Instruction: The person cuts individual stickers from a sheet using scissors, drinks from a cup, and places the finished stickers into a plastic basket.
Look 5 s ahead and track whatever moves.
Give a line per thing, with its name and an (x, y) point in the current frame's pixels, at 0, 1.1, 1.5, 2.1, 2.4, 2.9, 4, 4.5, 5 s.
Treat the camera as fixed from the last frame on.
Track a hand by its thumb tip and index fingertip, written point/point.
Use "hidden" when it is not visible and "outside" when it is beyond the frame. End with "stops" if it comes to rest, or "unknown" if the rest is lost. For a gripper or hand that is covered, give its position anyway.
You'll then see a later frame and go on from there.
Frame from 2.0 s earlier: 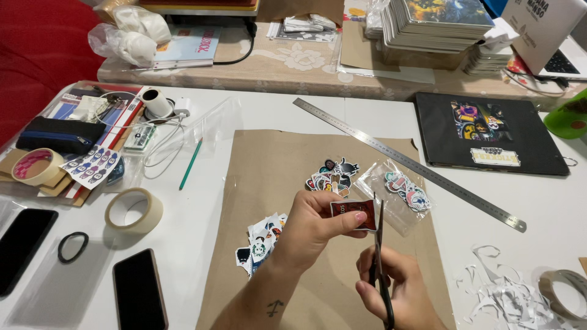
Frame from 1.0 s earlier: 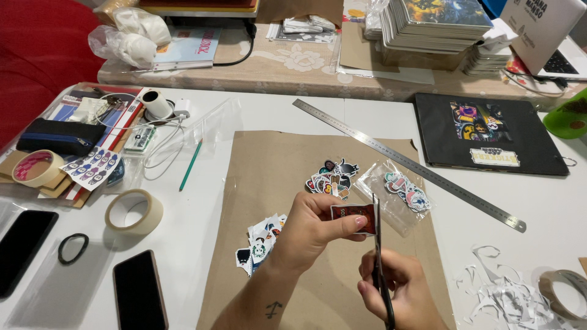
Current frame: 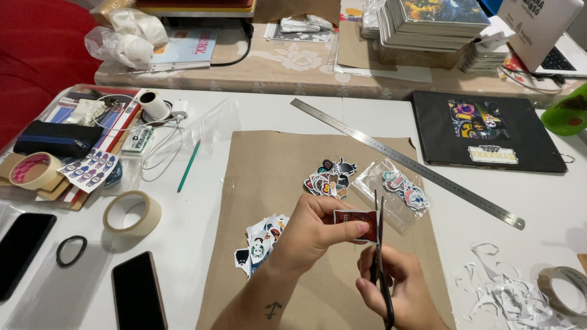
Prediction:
black-handled scissors: (379, 249) (382, 250) (385, 250) (393, 248) (392, 248) (388, 247) (385, 249) (387, 246) (382, 250)
red Porritos sticker: (356, 225) (360, 230) (362, 231) (356, 225) (357, 216) (365, 220) (361, 216) (364, 214) (363, 221)
left hand: (367, 227)/(369, 220) (373, 233)/(376, 221) (374, 235)/(379, 224) (366, 228)/(363, 219) (371, 225)/(373, 217) (380, 223)/(375, 238) (376, 223)/(375, 212) (367, 214)/(362, 226) (368, 220)/(356, 232)
right hand: (356, 280)/(366, 278) (360, 276)/(369, 275) (361, 274)/(371, 273) (368, 275)/(377, 272) (363, 276)/(375, 273) (356, 273)/(370, 273) (358, 275)/(372, 273) (363, 280)/(378, 273) (360, 285)/(374, 282)

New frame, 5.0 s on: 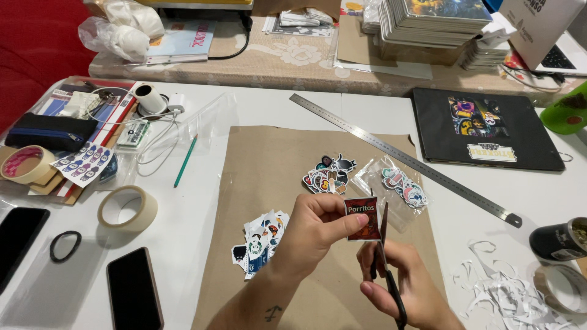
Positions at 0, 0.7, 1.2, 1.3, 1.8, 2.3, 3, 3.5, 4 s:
red Porritos sticker: (363, 218) (362, 220) (362, 220) (363, 220) (364, 223) (367, 228) (368, 232) (372, 234) (374, 236)
left hand: (368, 218)/(356, 229) (367, 220)/(356, 230) (366, 222)/(361, 226) (367, 221)/(360, 228) (368, 223)/(359, 232) (370, 228)/(356, 239) (372, 232)/(362, 240) (376, 236)/(375, 237) (378, 236)/(377, 236)
right hand: (359, 282)/(373, 279) (357, 279)/(370, 279) (357, 280)/(370, 278) (359, 284)/(370, 278) (358, 277)/(372, 278) (360, 276)/(369, 273) (360, 274)/(364, 267) stops

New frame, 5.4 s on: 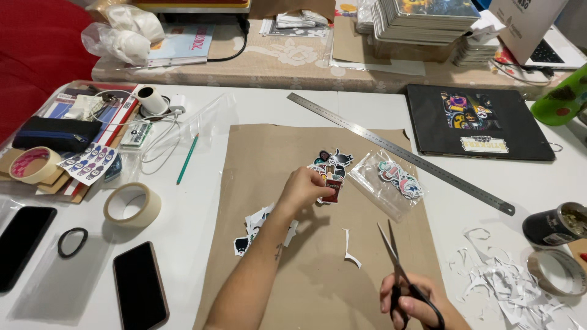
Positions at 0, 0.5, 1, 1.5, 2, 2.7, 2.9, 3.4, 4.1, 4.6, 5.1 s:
black-handled scissors: (398, 272) (378, 261) (366, 298) (322, 295) (278, 261) (289, 267) (288, 267) (299, 272) (304, 272) stops
dark mate cup with metal straw: (555, 225) (555, 225) (555, 225) (555, 225) (555, 225) (555, 225) (555, 225) (555, 225) (555, 225) (568, 222) (539, 204)
left hand: (329, 193)/(319, 197) (354, 216)/(362, 210) (354, 235)/(352, 233) (322, 269)/(330, 290) (280, 226)/(285, 249) (295, 229)/(295, 251) (294, 228)/(295, 252) (307, 238)/(306, 259) (312, 241)/(310, 261) stops
right hand: (400, 301)/(384, 293) (390, 285)/(363, 282) outside/(352, 321) (318, 329)/(315, 292) (305, 260)/(316, 219) outside outside/(282, 322) (423, 303)/(448, 265) (557, 242)/outside (555, 227)/outside (514, 213)/(574, 182)

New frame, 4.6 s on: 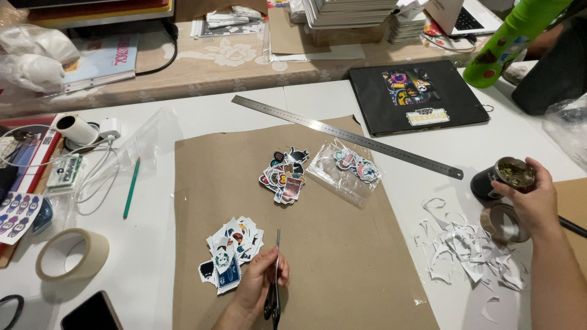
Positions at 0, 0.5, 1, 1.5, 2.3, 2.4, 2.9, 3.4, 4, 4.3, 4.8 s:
black-handled scissors: (275, 280) (277, 279) (284, 274) (286, 279) (287, 274) (288, 273) (296, 269) (285, 268) (284, 274) (291, 275) (302, 266)
dark mate cup with metal straw: (503, 180) (474, 172) (310, 319) outside outside outside (95, 288) (97, 275) (103, 282) stops
left hand: (277, 247)/(280, 268) (279, 246)/(280, 266) (288, 247)/(291, 266) (289, 247)/(292, 266) (291, 246)/(294, 266) (292, 247)/(295, 267) (303, 265)/(310, 277) (293, 260)/(298, 270) (283, 244)/(295, 253) (282, 251)/(293, 261) (271, 243)/(273, 246)
right hand: (495, 184)/(526, 158) (457, 180)/(500, 143) outside/(339, 272) outside/(318, 320) (293, 328)/outside (286, 320)/outside (103, 321)/(63, 255) (104, 298)/(69, 252) (255, 227)/(256, 214) (301, 277)/(289, 264) (308, 295)/(294, 266)

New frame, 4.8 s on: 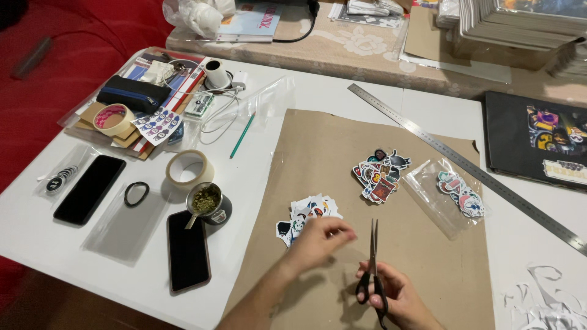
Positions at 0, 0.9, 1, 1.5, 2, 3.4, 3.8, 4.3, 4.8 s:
black-handled scissors: (372, 270) (383, 268) (382, 269) (386, 265) (439, 216) (413, 237) stops
white sticker with green round design: (298, 226) (300, 222) (300, 226) (324, 230) (405, 229) (411, 206) stops
left hand: (355, 235)/(354, 238) (293, 225)/(293, 218) (297, 227)/(294, 226) (328, 226)/(324, 218) (423, 221)/(420, 200) (414, 202)/(415, 208) (419, 203)/(412, 219) (420, 204)/(417, 213) (422, 201)/(417, 220)
right hand: (371, 299)/(362, 266) (376, 296)/(370, 268) (375, 296)/(369, 269) (366, 281)/(374, 269) (403, 233)/(420, 221) (379, 260)/(388, 254) (380, 257)/(389, 253) (384, 259)/(391, 254) (385, 254)/(395, 256)

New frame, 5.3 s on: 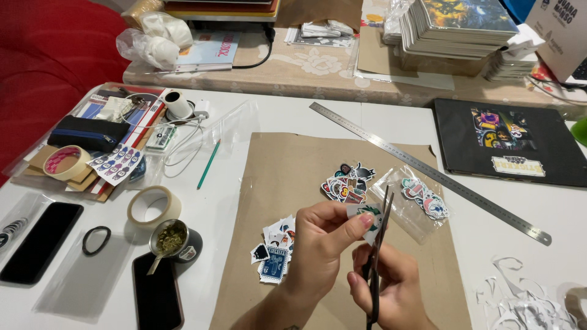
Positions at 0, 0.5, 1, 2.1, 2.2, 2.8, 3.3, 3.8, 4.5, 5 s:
black-handled scissors: (376, 251) (378, 252) (370, 252) (399, 235) (400, 242) (381, 263) (369, 262) (374, 265) stops
white sticker with green round design: (368, 220) (370, 221) (320, 223) (344, 253) (346, 250) (371, 284) (336, 249) (355, 249) (360, 243) (362, 244)
left hand: (372, 217)/(369, 225) (369, 215)/(372, 219) (313, 219)/(317, 210) (341, 249)/(344, 244) (341, 244)/(347, 231) (364, 274)/(358, 276) (332, 241)/(333, 246) (348, 243)/(359, 242) (355, 238)/(359, 243) (358, 238)/(365, 240)
right hand: (350, 274)/(361, 272) (349, 275)/(364, 274) (348, 282)/(360, 256) (369, 286)/(372, 222) (376, 300)/(371, 218) (363, 279)/(361, 287) (356, 308)/(353, 267) (343, 315)/(343, 288) (341, 305)/(343, 281) (343, 301)/(344, 276)

